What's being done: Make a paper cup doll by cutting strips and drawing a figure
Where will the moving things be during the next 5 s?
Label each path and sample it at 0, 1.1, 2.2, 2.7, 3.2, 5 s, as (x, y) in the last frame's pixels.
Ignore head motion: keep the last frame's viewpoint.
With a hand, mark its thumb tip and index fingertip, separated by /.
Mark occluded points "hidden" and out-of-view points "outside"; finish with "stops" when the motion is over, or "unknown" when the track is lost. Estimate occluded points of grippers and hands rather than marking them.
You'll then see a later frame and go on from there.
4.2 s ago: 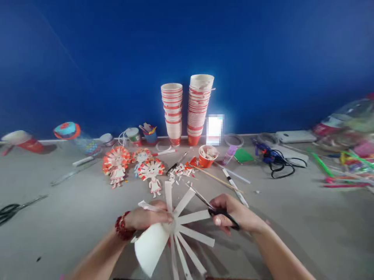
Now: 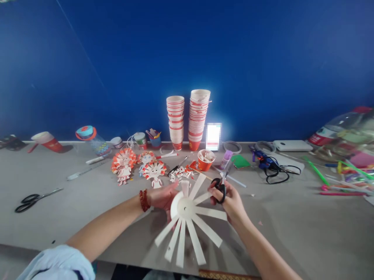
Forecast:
paper cup cut into radial strips: (185, 208) (170, 193) (171, 194) (170, 193) (169, 194) (170, 203)
black-handled scissors: (221, 183) (208, 199) (209, 197) (209, 197) (211, 200) (210, 202)
left hand: (175, 178)/(188, 205) (170, 189)/(172, 189) (169, 191)/(173, 189) (169, 190)/(172, 188) (170, 191)/(172, 190) (171, 201)/(173, 202)
right hand: (208, 189)/(212, 189) (208, 205)/(207, 212) (207, 200)/(211, 211) (206, 200)/(213, 211) (200, 211)/(215, 209) (201, 211)/(220, 213)

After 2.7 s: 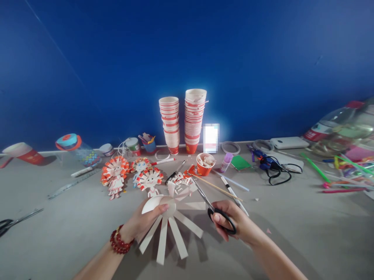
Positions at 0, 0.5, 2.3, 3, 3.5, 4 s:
paper cup cut into radial strips: (168, 206) (167, 208) (170, 218) (181, 230) (182, 224) (176, 199)
black-handled scissors: (213, 209) (215, 212) (214, 215) (224, 205) (225, 191) (214, 207)
left hand: (168, 204)/(171, 199) (168, 206)/(171, 203) (170, 217)/(173, 216) (181, 230)/(183, 231) (184, 222)/(185, 219) (178, 206)/(182, 204)
right hand: (210, 215)/(218, 225) (205, 228)/(220, 222) (206, 228)/(226, 227) (209, 210)/(210, 209) (212, 198)/(214, 199) (215, 208)/(216, 205)

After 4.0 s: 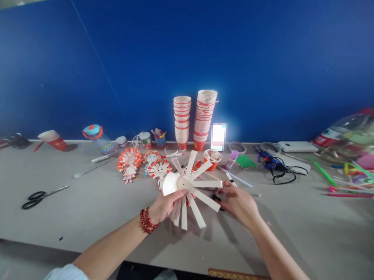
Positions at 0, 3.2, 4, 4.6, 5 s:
paper cup cut into radial strips: (185, 185) (188, 183) (191, 185) (190, 185) (196, 184)
black-handled scissors: (219, 198) (218, 184) stops
right hand: (219, 198)/(220, 196) (193, 189)/(189, 185) (195, 190)/(197, 191) (200, 192)/(195, 194) (202, 185)/(199, 186)

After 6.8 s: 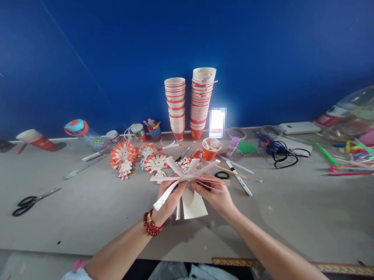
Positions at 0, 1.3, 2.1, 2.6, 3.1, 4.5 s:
paper cup cut into radial strips: (189, 180) (192, 181) (192, 182) (193, 183) (192, 186) (192, 189)
left hand: (189, 181)/(190, 182) (191, 184)/(189, 183) (194, 185)/(195, 189) (190, 185)/(189, 184) (190, 187)/(190, 185) (188, 186)/(186, 187)
right hand: (194, 185)/(193, 185) (195, 183)/(195, 185) (195, 184)/(194, 186) (194, 184)/(195, 191) stops

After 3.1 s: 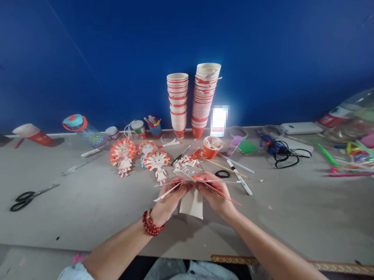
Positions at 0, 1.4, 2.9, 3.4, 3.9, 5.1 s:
right hand: (197, 183)/(196, 189) (194, 188)/(198, 190) (191, 188)/(189, 189) (190, 188)/(188, 189) (190, 188)/(190, 192) (192, 187)/(186, 186)

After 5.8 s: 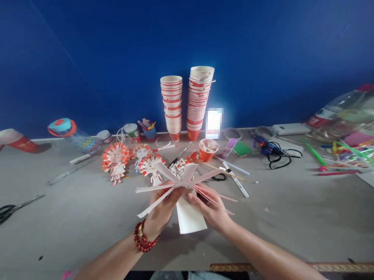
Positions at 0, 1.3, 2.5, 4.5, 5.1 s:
left hand: (184, 187)/(187, 189) (183, 184)/(182, 182) (183, 185)/(183, 181) unknown
right hand: (189, 195)/(181, 194) (185, 199)/(181, 192) (189, 192)/(184, 188) (193, 187)/(185, 187) (195, 186)/(193, 188)

